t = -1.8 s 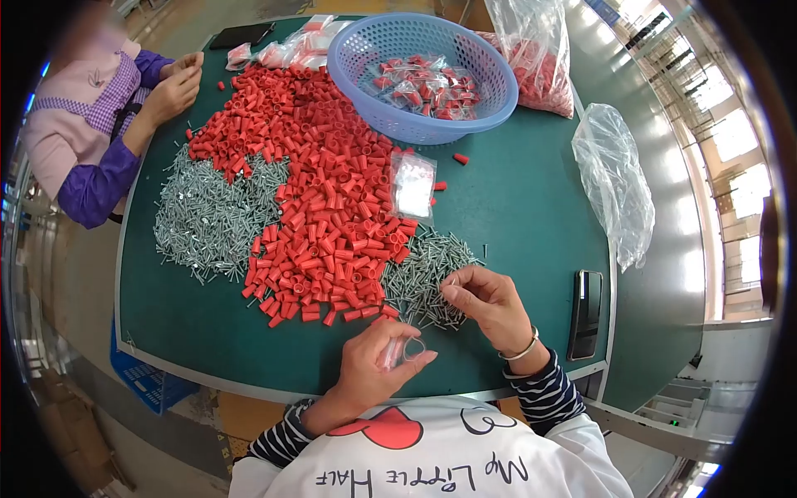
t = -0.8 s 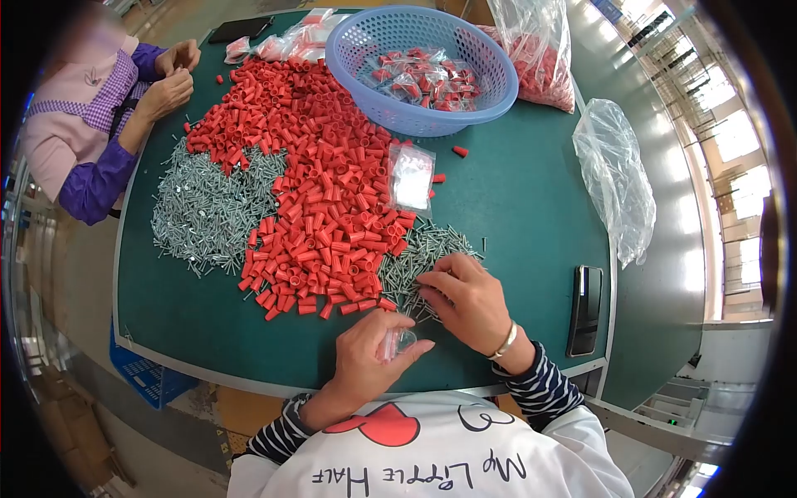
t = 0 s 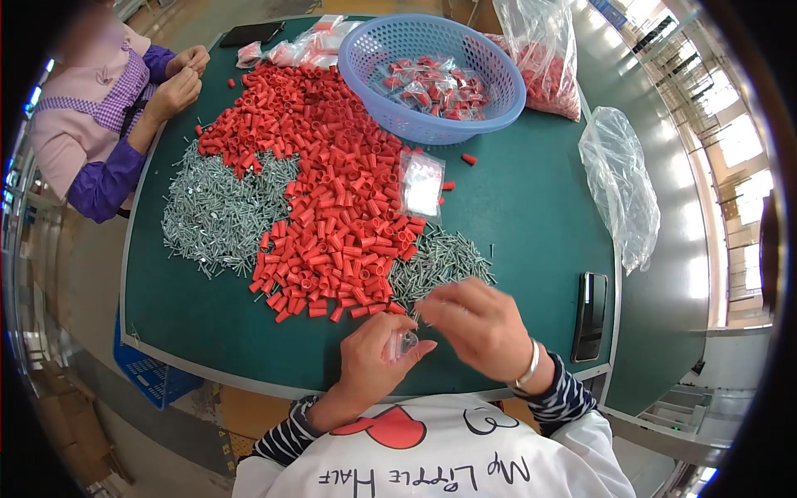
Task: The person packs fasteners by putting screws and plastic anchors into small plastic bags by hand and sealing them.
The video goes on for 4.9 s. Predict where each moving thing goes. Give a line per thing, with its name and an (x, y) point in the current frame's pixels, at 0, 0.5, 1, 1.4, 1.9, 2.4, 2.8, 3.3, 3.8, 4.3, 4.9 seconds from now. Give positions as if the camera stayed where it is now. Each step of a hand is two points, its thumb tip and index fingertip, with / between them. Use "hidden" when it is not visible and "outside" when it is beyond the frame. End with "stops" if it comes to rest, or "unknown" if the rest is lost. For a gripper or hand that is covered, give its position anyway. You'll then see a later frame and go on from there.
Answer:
small clear zip bag: (407, 341) (402, 338) (401, 333) (402, 335) (405, 339) (413, 333) (416, 328) (416, 328) (391, 295) (417, 319) hidden
bunch of empty zip bags: (392, 347) (387, 345) (385, 340) (386, 341) (389, 344) (376, 353) (373, 351) (383, 355) (371, 339) (359, 330) (360, 330)
red plastic anchor: hidden (393, 252) (422, 311) (400, 334) (404, 340) hidden hidden hidden (390, 294) (423, 323) hidden
left hand: (429, 346)/(409, 325) (424, 345)/(403, 324) (421, 340)/(401, 319) (421, 340)/(401, 318) (423, 344)/(406, 323) (410, 342)/(404, 329) (410, 338)/(401, 329) (416, 339)/(409, 330) (397, 322)/(390, 316) (388, 316)/(388, 314) (355, 293)/(370, 303)
right hand: (435, 327)/(426, 309) (399, 264)/(391, 244) (422, 320)/(408, 300) (429, 342)/(415, 319) (436, 339)/(422, 311) (427, 339)/(421, 330) (432, 330)/(427, 323) (430, 336)/(429, 329) (478, 183)/(477, 174) (418, 302)/(407, 295) (394, 335)/(398, 325)

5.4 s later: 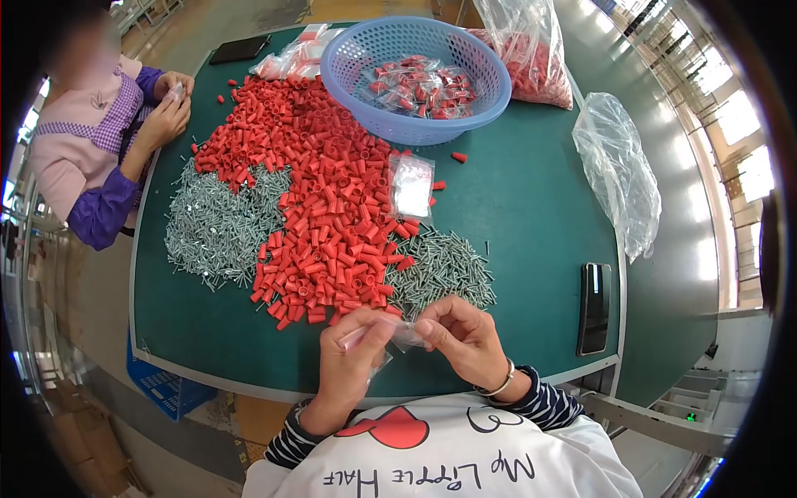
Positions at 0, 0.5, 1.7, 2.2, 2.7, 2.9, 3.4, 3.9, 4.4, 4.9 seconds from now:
bunch of empty zip bags: (362, 346) (361, 348) (383, 370) (376, 352) (378, 351) (389, 362) (394, 366) (407, 379) (391, 362) (384, 360)
small clear zip bag: (406, 334) (416, 326) (410, 328) (415, 319) (419, 331) (416, 341) (432, 356) (428, 366) (412, 350) (405, 349)
left hand: (388, 325)/(392, 324) (370, 310)/(370, 312) (405, 342)/(399, 342) (406, 342)/(405, 334) (405, 343)/(398, 345) (407, 350)/(402, 351) (425, 364)/(421, 366) (436, 382)/(436, 338) (425, 363)/(416, 332) (417, 361)/(405, 331)
right hand: (419, 330)/(419, 320) (421, 331)/(415, 334) (418, 347)/(421, 338) (425, 343)/(424, 334) (429, 352)/(424, 342) (428, 360)/(418, 344) (435, 374)/(435, 359) (449, 377)/(439, 362) (446, 335)/(445, 322) (442, 326)/(444, 320)

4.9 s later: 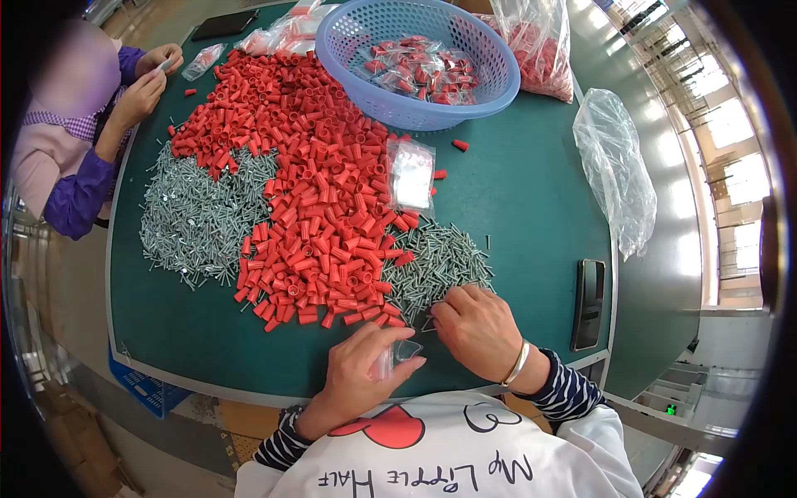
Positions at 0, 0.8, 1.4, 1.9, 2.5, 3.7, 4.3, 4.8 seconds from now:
bunch of empty zip bags: (384, 364) (375, 360) (380, 352) (374, 350) (378, 352) (357, 360) (366, 364) (369, 348)
small clear zip bag: (406, 351) (395, 348) (397, 344) (394, 338) (394, 339) (403, 333) (405, 332) (419, 278)
pinch of silver screws: (432, 320) (399, 351) hidden hidden hidden hidden hidden hidden
red plastic anchor: hidden hidden (388, 251) (416, 319) (391, 340) hidden hidden (427, 283)
left hand: (418, 363)/(407, 333) (411, 356)/(398, 327) (414, 354)/(399, 325) (408, 347)/(393, 319) (410, 348)/(393, 322) (395, 340)/(386, 335) (401, 341)/(392, 334) (392, 324)/(380, 326)
right hand: (442, 326)/(444, 319) (411, 358)/(411, 344) (395, 269)/(386, 255) (418, 329)/(404, 311) (422, 353)/(399, 330) (414, 340)/(414, 326) (416, 339)/(418, 330) (439, 256)/(438, 251)

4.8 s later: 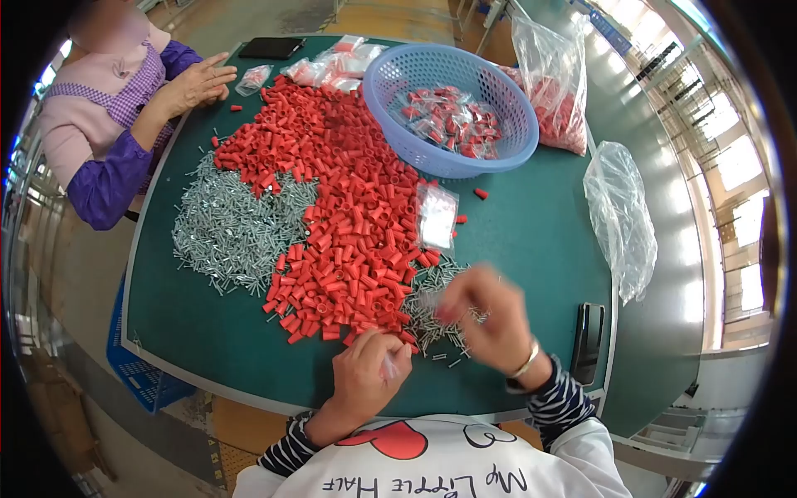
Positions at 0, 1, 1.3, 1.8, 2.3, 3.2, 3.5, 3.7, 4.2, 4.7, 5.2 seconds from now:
bunch of empty zip bags: (387, 366) (370, 368) (373, 368) (387, 389) (398, 382) (387, 376) (401, 391) (405, 403) (401, 405) (420, 410) (401, 396)
small clear zip bag: hidden (426, 340) (427, 352) (424, 356) (431, 354) (421, 356) (422, 374) (430, 385) (443, 387) (440, 396) (424, 390)
left hand: (409, 347)/(399, 347) (372, 332)/(385, 324) (414, 356)/(413, 344) (423, 368)/(409, 369) (425, 372)/(420, 366) (415, 366)/(409, 368) (417, 379)/(411, 380) (426, 393)/(422, 390) (421, 394)/(424, 379) (439, 404)/(447, 379) (435, 400)/(433, 374)
right hand: (458, 290)/(458, 285) (427, 340)/(416, 340) (427, 353)/(420, 345) (440, 366)/(441, 353) (436, 368)/(441, 361) (437, 379)/(431, 366) (438, 395)/(427, 380) (440, 404)/(433, 392) (459, 404)/(458, 395) (457, 409)/(447, 393) (471, 365)/(468, 354)

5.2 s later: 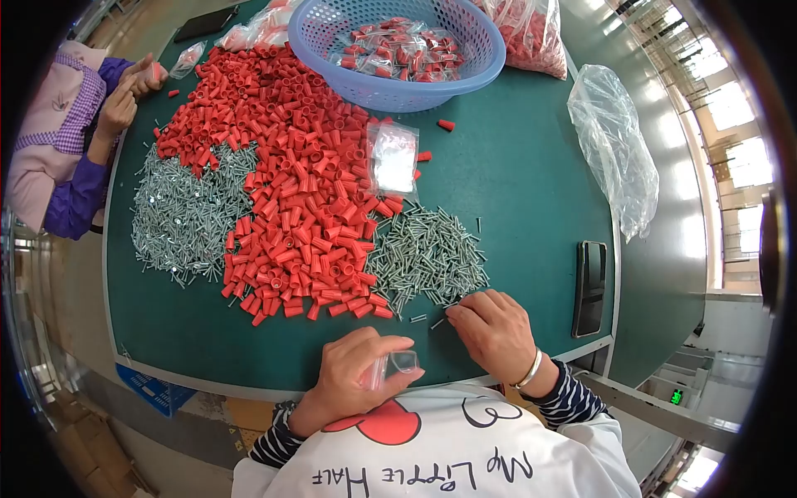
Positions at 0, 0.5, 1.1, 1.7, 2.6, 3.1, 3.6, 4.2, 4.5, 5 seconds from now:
bunch of empty zip bags: (375, 372) (363, 371) (375, 367) (393, 362) (374, 368) (365, 373) (363, 373) (359, 362) (362, 363) (370, 370)
small clear zip bag: (401, 362) (391, 361) (396, 355) (409, 346) (403, 355) (397, 362) (393, 361) (387, 347) (385, 351) (396, 356)
pinch of silver screws: hidden hidden hidden hidden hidden (424, 308) (421, 314) (424, 328) (387, 357) hidden
left hand: (416, 372)/(407, 345) (401, 370)/(393, 350) (401, 359)/(393, 345) (417, 356)/(412, 331) (411, 366)/(405, 337) (404, 371)/(398, 343) (401, 370)/(395, 344) (396, 359)/(386, 328) (401, 360)/(391, 329) (402, 363)/(395, 340)
right hand: (456, 325)/(451, 313) (439, 331)/(425, 313) (415, 356)/(417, 338) (424, 351)/(428, 338) (455, 320)/(455, 308) (430, 319)/(434, 307) (434, 323)/(434, 317) (421, 340)/(420, 329) (400, 361)/(395, 350) (359, 296)/(333, 275)

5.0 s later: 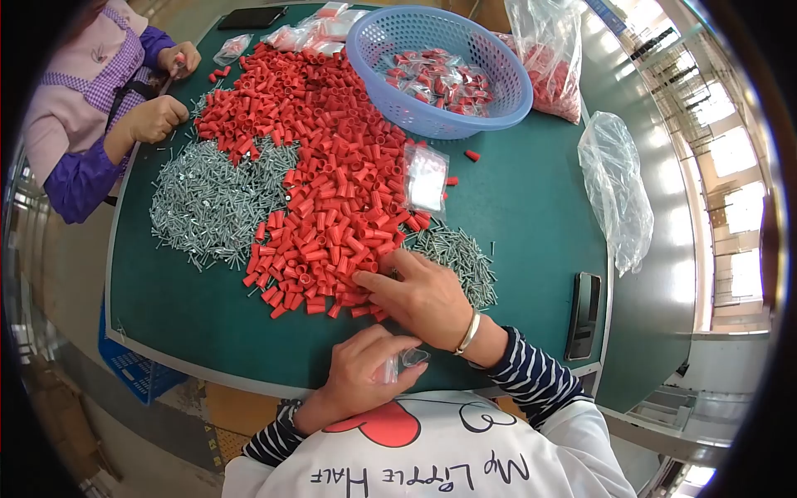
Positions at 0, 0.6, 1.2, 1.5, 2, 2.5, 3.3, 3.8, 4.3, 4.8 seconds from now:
bunch of empty zip bags: (387, 370) (374, 357) (375, 351) (376, 352) (369, 357) (363, 354) (367, 362) (369, 364) (381, 363) (356, 346)
small clear zip bag: (413, 357) (399, 342) (397, 339) (395, 337) (401, 333) (409, 336) (477, 271) (416, 339) (414, 337) (476, 152)
red plastic anchor: hidden (394, 287) (398, 336) (393, 336) hidden hidden (469, 267) (474, 234) (478, 197) (481, 157)
left hand: (417, 365)/(415, 342) (406, 351)/(399, 325) (407, 349)/(400, 319) (408, 347)/(398, 322) (411, 349)/(394, 339) (398, 340)/(394, 334) (411, 343)/(400, 324) (410, 346)/(403, 334) (415, 343)/(408, 335) (384, 322)/(382, 318)
right hand: (384, 299)/(365, 276) (407, 299)/(394, 281) (420, 351)/(411, 328) (414, 352)/(410, 338) (410, 348)/(408, 329) (419, 343)/(417, 330) (469, 313)/(473, 305) (428, 348)/(430, 338) (428, 348)/(428, 340) (498, 185)/(505, 161)

